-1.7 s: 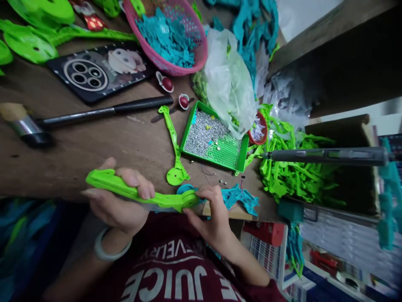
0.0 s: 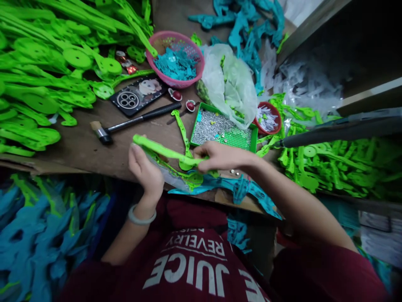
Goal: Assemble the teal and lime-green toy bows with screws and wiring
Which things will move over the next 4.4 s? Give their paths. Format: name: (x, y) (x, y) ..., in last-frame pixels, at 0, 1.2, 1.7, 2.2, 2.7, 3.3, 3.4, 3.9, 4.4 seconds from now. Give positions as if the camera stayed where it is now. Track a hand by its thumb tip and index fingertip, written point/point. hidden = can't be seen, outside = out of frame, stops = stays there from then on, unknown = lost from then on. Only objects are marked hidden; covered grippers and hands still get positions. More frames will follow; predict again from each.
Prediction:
lime-green bow limb with translucent blade: (170, 172) (168, 173) (166, 170) (176, 171) (172, 168) (171, 167) (172, 167) (172, 162) (172, 162)
lime-green limb cover with round end: (171, 153) (185, 118) stops
left hand: (135, 144)/(149, 144) (156, 146)/(154, 141) (159, 146)/(153, 140) (169, 153)/(163, 140) (172, 160)/(165, 141) (178, 169)/(167, 142) (180, 170)/(168, 142) (162, 153)/(141, 134) (212, 165)/(220, 151)
right hand: (200, 167)/(206, 164) (191, 177)/(191, 181) (188, 172)/(189, 178) (194, 165)/(194, 166) (183, 176)/(181, 173) (183, 172)/(181, 174) (185, 171)/(185, 175) (211, 150)/(210, 154) (218, 160)/(216, 161)

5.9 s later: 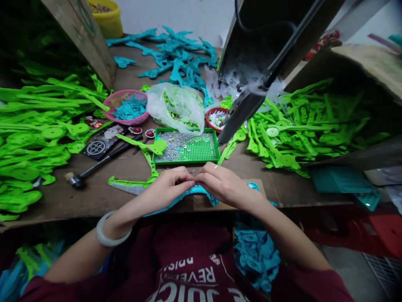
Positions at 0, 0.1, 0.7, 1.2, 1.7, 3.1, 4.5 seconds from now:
thin red and blue wire: (194, 179) (195, 180) (196, 195) (193, 189) (194, 187) (198, 198) (199, 199)
left hand: (195, 183)/(197, 188) (196, 183)/(197, 189) (193, 195)/(192, 207) (188, 184)/(190, 190) (191, 182)/(194, 187) (196, 198)/(196, 204) (197, 199)/(199, 205)
right hand: (200, 182)/(196, 182) (202, 183)/(196, 183) (204, 185)/(203, 191) (207, 181)/(208, 187) (201, 191)/(197, 192) (209, 189)/(207, 197) (202, 198)/(203, 206)

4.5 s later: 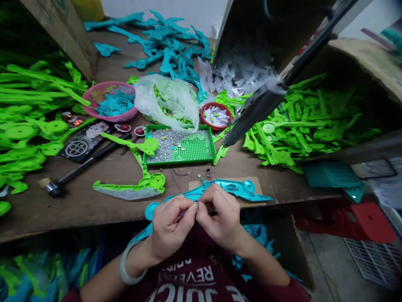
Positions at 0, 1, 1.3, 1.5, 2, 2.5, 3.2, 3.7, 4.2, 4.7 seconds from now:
thin red and blue wire: (196, 205) (189, 168) (188, 173) (188, 175) (188, 175) (188, 176) (196, 177) (201, 178) (203, 181) (204, 183)
left hand: (194, 205)/(196, 211) (182, 162)/(188, 169) (174, 162)/(180, 166) (176, 165)/(178, 169) (179, 169)/(179, 174) (180, 171)/(180, 175) (194, 176)/(194, 177) (204, 171)/(200, 178) (208, 177)/(202, 187) (206, 181)/(204, 186)
right hand: (199, 203)/(200, 212) (195, 173)/(191, 172) (199, 174)/(199, 167) (197, 177)/(198, 171) (200, 173)/(197, 175) (198, 176)/(196, 178) (204, 178)/(202, 181) (207, 180)/(204, 182) (209, 180)/(206, 183) (208, 182)/(208, 186)

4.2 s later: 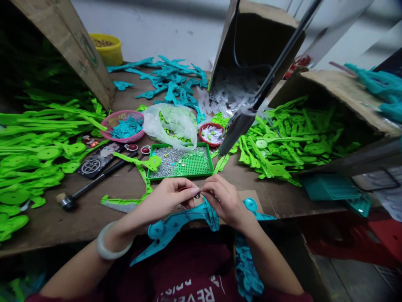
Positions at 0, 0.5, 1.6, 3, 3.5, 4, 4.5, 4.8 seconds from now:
thin red and blue wire: (199, 193) (200, 195) (193, 195) (189, 196) (187, 197) (190, 199) (196, 205) (195, 199)
left hand: (203, 189)/(198, 198) (201, 193)/(200, 198) (186, 198)/(189, 198) (185, 199)/(185, 196) (183, 199)/(184, 197) (185, 205)/(190, 203) (192, 209)/(195, 212) (187, 210)/(193, 208)
right hand: (204, 192)/(202, 195) (204, 194)/(203, 198) (198, 199)/(198, 196) (197, 199)/(190, 195) (193, 202)/(187, 199) (194, 202)/(191, 207) (195, 213)/(198, 216) (196, 202)/(200, 207)

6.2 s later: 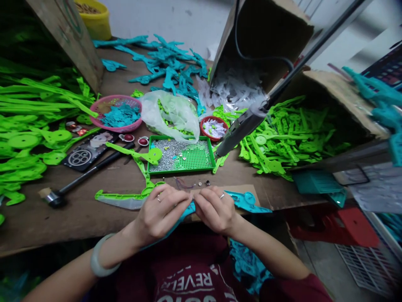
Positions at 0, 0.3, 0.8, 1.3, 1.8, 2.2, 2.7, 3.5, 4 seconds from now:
thin red and blue wire: (193, 197) (194, 202) (194, 202) (195, 201) (194, 201) (195, 222) (198, 218) (195, 214) (196, 215)
left hand: (181, 206)/(193, 202) (183, 213)/(193, 213) (182, 211)/(192, 207) (182, 206)/(192, 203) (179, 208)/(190, 206) (181, 231)/(191, 227) (187, 220)/(193, 219) (186, 216)/(192, 214) (187, 217)/(193, 215)
right hand: (196, 204)/(191, 200) (195, 204)/(196, 209) (196, 203)/(198, 210) (197, 204)/(197, 207) (197, 211)/(194, 210) (199, 231)/(196, 221) (203, 219)/(202, 211) (200, 220)/(197, 217) (201, 220)/(199, 217)

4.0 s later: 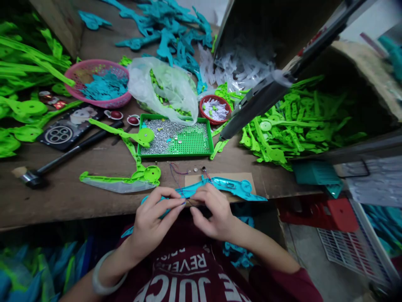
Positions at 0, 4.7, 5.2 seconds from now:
teal bow body half: hidden (257, 263) (282, 238)
right hand: (193, 207)/(190, 204) (248, 258)/(250, 261) (278, 280)/(288, 268)

